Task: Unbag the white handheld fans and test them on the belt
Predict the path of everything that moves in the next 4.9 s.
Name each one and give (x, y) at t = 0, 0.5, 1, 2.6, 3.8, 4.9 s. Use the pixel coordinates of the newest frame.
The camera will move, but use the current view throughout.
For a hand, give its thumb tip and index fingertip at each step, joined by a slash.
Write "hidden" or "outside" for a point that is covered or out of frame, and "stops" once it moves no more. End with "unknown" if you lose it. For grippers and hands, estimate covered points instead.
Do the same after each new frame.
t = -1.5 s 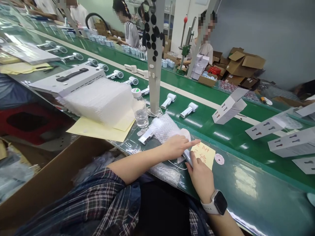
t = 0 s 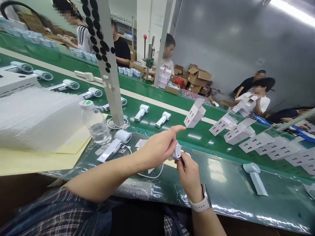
clear bubble wrap bag: (173, 155) (181, 149) (183, 155) hidden hidden hidden
pale blue handheld fan: (177, 151) (180, 149) (183, 154) hidden hidden hidden
pale blue handheld fan: (142, 112) (142, 112) (142, 112) (142, 112) (134, 127) (100, 154)
pale blue handheld fan: (163, 119) (163, 119) (163, 119) (163, 119) (146, 125) (87, 157)
white charging cable: (149, 177) (149, 177) (149, 177) (149, 177) (149, 177) (132, 186)
pale pink wiping cloth: (142, 144) (142, 144) (142, 144) (142, 144) (133, 146) (132, 150)
left hand: (174, 142)/(184, 130) (177, 132)/(188, 116) (169, 170)/(179, 165) (153, 165)/(157, 163) (135, 145)/(150, 142) (112, 144)/(138, 149)
right hand: (178, 156)/(172, 157) (196, 144)/(195, 146) (190, 147)/(188, 150) (206, 107)/(208, 107) (158, 136)/(161, 135) (140, 181)/(139, 182)

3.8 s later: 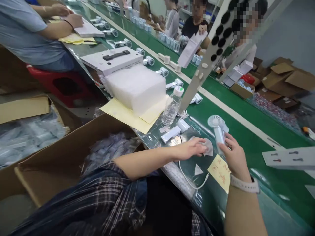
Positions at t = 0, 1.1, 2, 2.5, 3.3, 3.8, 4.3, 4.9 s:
pale blue handheld fan: (217, 128) (220, 160) (216, 166) (211, 167) (257, 216) (258, 194) (242, 183) (239, 185)
pale blue handheld fan: (224, 130) (250, 176) (234, 173) (243, 181) (238, 179) (250, 196) (238, 189) (239, 190)
white charging cable: (190, 183) (183, 177) (182, 187) (183, 188) (203, 184) stops
left hand: (213, 150)/(215, 148) (194, 138)/(203, 150) (191, 143)/(203, 155) (180, 147)/(195, 160) (205, 196)/(205, 177) (213, 183)/(209, 163) (210, 173)/(203, 162) (208, 175)/(203, 164)
right hand: (216, 141)/(216, 140) (192, 178)/(188, 176) (195, 176)/(189, 185) (199, 177)/(193, 188) (207, 183)/(208, 170) (222, 194)/(221, 181) (220, 187)/(219, 180) (219, 187)/(219, 178)

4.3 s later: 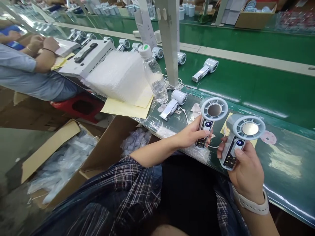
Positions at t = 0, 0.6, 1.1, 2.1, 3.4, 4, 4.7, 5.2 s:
pale blue handheld fan: (210, 119) (209, 121) (205, 119) (176, 125) (194, 129) (217, 130) (217, 125) (220, 125)
pale blue handheld fan: (240, 138) (240, 136) (238, 136) (188, 121) (214, 113) (244, 144) (253, 139) (257, 142)
pale pink wiping cloth: (195, 110) (195, 110) (201, 110) (206, 110) hidden hidden hidden hidden
left hand: (214, 133)/(208, 125) (212, 136)/(209, 128) (209, 136)/(205, 124) (164, 118)/(181, 131) (185, 140)/(199, 139) (208, 136)/(217, 128) (204, 133)/(228, 129) (220, 135)/(232, 129)
right hand: (233, 145)/(232, 138) (231, 144)/(232, 136) (230, 144)/(230, 136) (217, 105)/(216, 109) (205, 135)/(208, 120) (252, 156)/(235, 140) (252, 136)/(233, 130) (271, 148)/(249, 134)

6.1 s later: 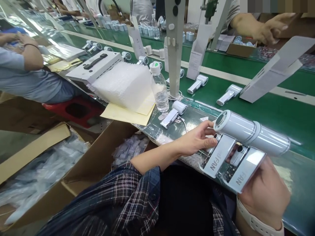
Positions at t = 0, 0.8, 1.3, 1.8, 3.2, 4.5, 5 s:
pale blue handheld fan: (227, 139) (209, 157) (171, 102) (195, 133) outside stops
pale blue handheld fan: (257, 155) (245, 175) (250, 163) (255, 151) outside stops
pale blue handheld fan: (229, 94) (229, 94) (229, 94) (229, 94) outside outside outside
pale pink wiping cloth: hidden hidden (223, 129) (223, 129) (223, 126) (214, 126) (214, 126)
left hand: (221, 142)/(218, 132) (217, 151)/(222, 151) (165, 104)/(186, 91) (216, 160)/(225, 118) (240, 129)/(226, 129) (228, 144)/(223, 142) (228, 153)/(229, 150)
right hand: (256, 152)/(248, 145) (221, 171)/(234, 151) unknown

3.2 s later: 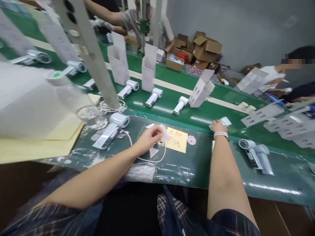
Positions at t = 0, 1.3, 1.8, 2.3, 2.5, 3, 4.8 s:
pale blue handheld fan: (222, 123) (244, 149) (252, 151) (252, 151) (252, 151) (252, 151) hidden
pale blue handheld fan: (181, 105) (181, 105) (181, 105) (172, 98) (173, 98) (175, 127) (140, 117)
pale blue handheld fan: (154, 97) (154, 97) (154, 97) (161, 97) (162, 97) (157, 127) (111, 126)
white charging cable: (150, 161) (150, 161) (150, 161) (150, 161) (150, 161) (150, 161) (135, 170)
left hand: (170, 134)/(164, 135) (169, 147)/(168, 146) (170, 156)/(171, 153) (165, 139)/(166, 137) (163, 129)/(162, 123) (151, 112)/(159, 124) (128, 113)/(157, 126)
right hand: (211, 122)/(215, 120) (246, 155)/(258, 153) (225, 127)/(232, 120) (158, 106)/(164, 104) (161, 104)/(166, 105) (159, 140)/(160, 137) (150, 149)/(153, 153)

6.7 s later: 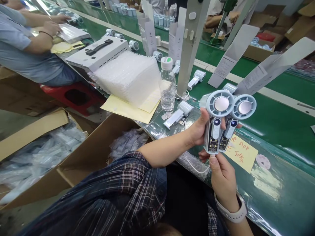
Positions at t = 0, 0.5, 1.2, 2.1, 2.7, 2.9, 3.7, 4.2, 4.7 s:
pale blue handheld fan: (237, 118) (237, 116) (236, 118) (237, 118) (236, 114) (241, 120) (274, 153) (276, 153) (280, 158)
pale blue handheld fan: (217, 117) (218, 116) (216, 116) (214, 120) (214, 119) (224, 119) (236, 127) (243, 132) (240, 134)
white charging cable: (196, 169) (195, 169) (197, 169) (198, 163) (203, 170) (208, 162) stops
left hand: (200, 102)/(218, 126) (205, 110)/(221, 129) (201, 109)/(222, 128) (196, 112)/(218, 130) (198, 110)/(223, 124) (223, 128)/(235, 129) (241, 139)/(231, 132) (243, 145)/(236, 138) (246, 151)/(235, 136)
right hand: (209, 155)/(200, 155) (210, 150)/(216, 136) (211, 154)/(205, 156) (222, 154)/(217, 166) (223, 155)/(219, 160) (234, 153)/(240, 140) (260, 164)/(251, 155) (264, 164)/(251, 157) (275, 168)/(257, 157)

